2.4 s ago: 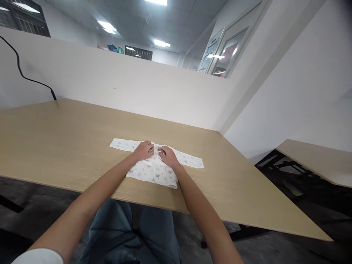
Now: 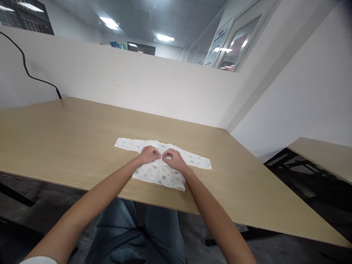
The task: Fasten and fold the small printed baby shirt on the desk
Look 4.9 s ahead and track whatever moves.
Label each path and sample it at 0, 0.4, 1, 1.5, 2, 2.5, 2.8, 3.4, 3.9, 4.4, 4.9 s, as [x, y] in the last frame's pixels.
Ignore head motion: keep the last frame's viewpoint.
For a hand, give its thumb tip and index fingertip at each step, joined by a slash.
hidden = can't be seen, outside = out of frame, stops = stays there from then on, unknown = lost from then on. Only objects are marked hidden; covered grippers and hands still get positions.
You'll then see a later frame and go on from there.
left hand: [160, 157]/[160, 158] [159, 156]/[160, 158] [158, 157]/[158, 159] [158, 157]/[158, 158] [159, 155]/[159, 155] [158, 159]/[157, 161] [159, 161]/[159, 162] [159, 163]/[160, 163] stops
right hand: [164, 158]/[163, 158] [164, 158]/[163, 158] [164, 158]/[164, 159] [164, 154]/[164, 156] [164, 153]/[164, 153] [163, 161]/[162, 162] [163, 164]/[161, 163] stops

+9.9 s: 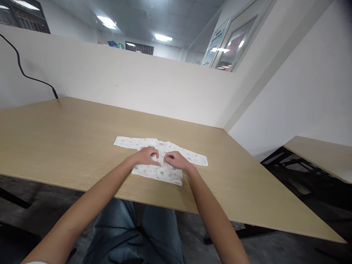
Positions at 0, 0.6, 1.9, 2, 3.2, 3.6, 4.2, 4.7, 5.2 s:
left hand: [161, 166]/[158, 159] [161, 165]/[158, 159] [162, 162]/[157, 159] [162, 158]/[156, 159] [158, 158]/[158, 159] [159, 158]/[155, 160] [159, 158]/[155, 160] [158, 158]/[155, 160] [161, 157]/[152, 159]
right hand: [166, 160]/[165, 163] [167, 160]/[165, 163] [166, 160]/[167, 163] [166, 160]/[167, 163] [167, 159]/[166, 162] [164, 157]/[171, 162] [164, 158]/[172, 161] [164, 158]/[171, 162] [163, 157]/[170, 163]

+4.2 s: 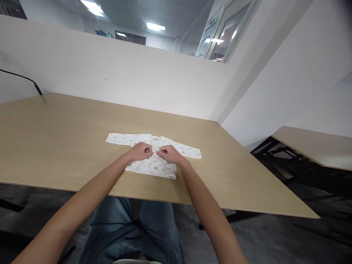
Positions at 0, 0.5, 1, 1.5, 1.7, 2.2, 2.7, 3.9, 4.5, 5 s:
left hand: [152, 154]/[148, 155] [152, 154]/[149, 156] [154, 152]/[145, 155] [155, 152]/[145, 154] [155, 152]/[145, 155] [156, 151]/[145, 154] [150, 153]/[152, 152] [147, 152]/[148, 155] [131, 138]/[132, 137] [119, 135]/[120, 135]
right hand: [158, 153]/[166, 155] [158, 153]/[165, 157] [157, 152]/[164, 158] [156, 152]/[163, 158] [156, 151]/[163, 158] [156, 151]/[162, 158] [162, 154]/[159, 155] [163, 155]/[162, 156] [188, 147]/[187, 145] [191, 145]/[190, 145]

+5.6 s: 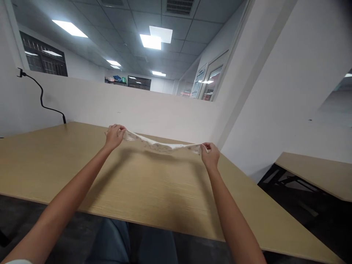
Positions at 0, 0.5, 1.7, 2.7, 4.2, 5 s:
white printed baby shirt: [159, 146] [151, 191] [151, 189] [152, 182] [159, 154] [156, 170]
left hand: [124, 130]/[125, 131] [103, 176]/[103, 180] [144, 151]/[146, 148] [143, 163]/[139, 162] [140, 159]/[144, 158] [142, 170]/[143, 172]
right hand: [202, 145]/[202, 146] [201, 198]/[198, 194] [182, 172]/[184, 172] [169, 168]/[172, 169] [176, 164]/[174, 163] [171, 174]/[169, 173]

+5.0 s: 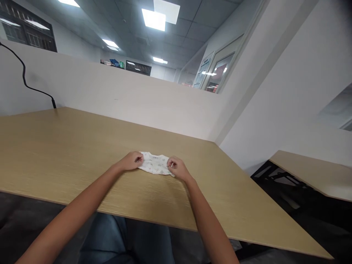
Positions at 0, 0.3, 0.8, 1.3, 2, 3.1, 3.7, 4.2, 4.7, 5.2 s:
left hand: [140, 163]/[141, 165] [142, 164]/[142, 166] [144, 164]/[143, 165] [148, 166]/[142, 167] [148, 165]/[141, 167] [143, 165]/[144, 167] stops
right hand: [171, 168]/[169, 167] [169, 168]/[168, 168] [170, 169]/[168, 168] [168, 169]/[168, 168] [161, 168]/[165, 172] [163, 168]/[162, 169] [166, 172]/[165, 172] stops

